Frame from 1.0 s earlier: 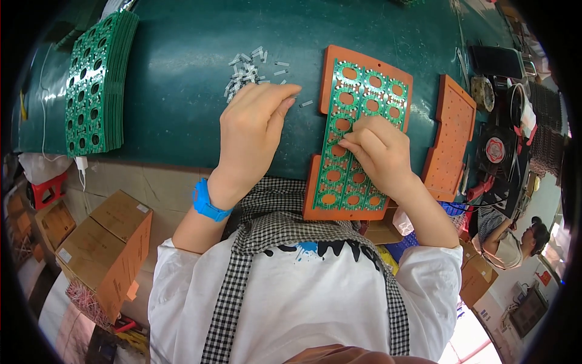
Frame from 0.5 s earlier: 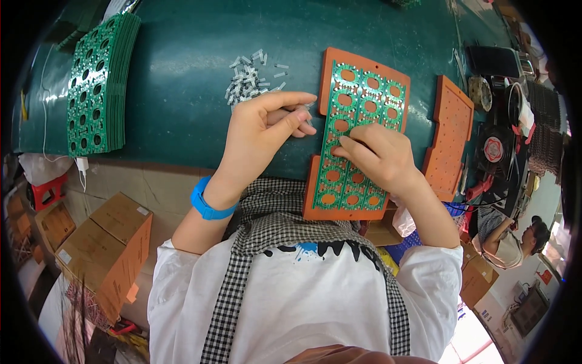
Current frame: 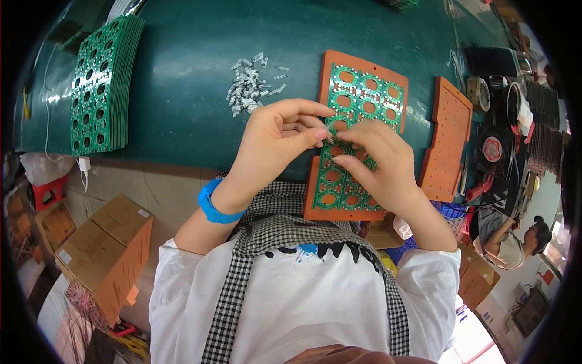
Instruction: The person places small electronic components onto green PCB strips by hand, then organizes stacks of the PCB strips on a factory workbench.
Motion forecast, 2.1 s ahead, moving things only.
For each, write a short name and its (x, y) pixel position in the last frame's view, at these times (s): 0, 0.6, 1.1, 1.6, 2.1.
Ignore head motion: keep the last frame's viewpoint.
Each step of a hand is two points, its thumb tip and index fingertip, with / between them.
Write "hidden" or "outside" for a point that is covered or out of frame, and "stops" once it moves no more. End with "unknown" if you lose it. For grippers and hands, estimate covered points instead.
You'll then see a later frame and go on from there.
small gray electronic component: (328, 137) (336, 135) (340, 160) (334, 168) hidden
left hand: (322, 131)/(330, 110) (333, 137)/(338, 117) (308, 113)/(310, 109) (311, 118)/(315, 113) (309, 118)/(318, 108)
right hand: (343, 152)/(346, 139) (343, 138)/(341, 130) (348, 162)/(351, 158) (341, 168)/(346, 163) (341, 170)/(345, 162)

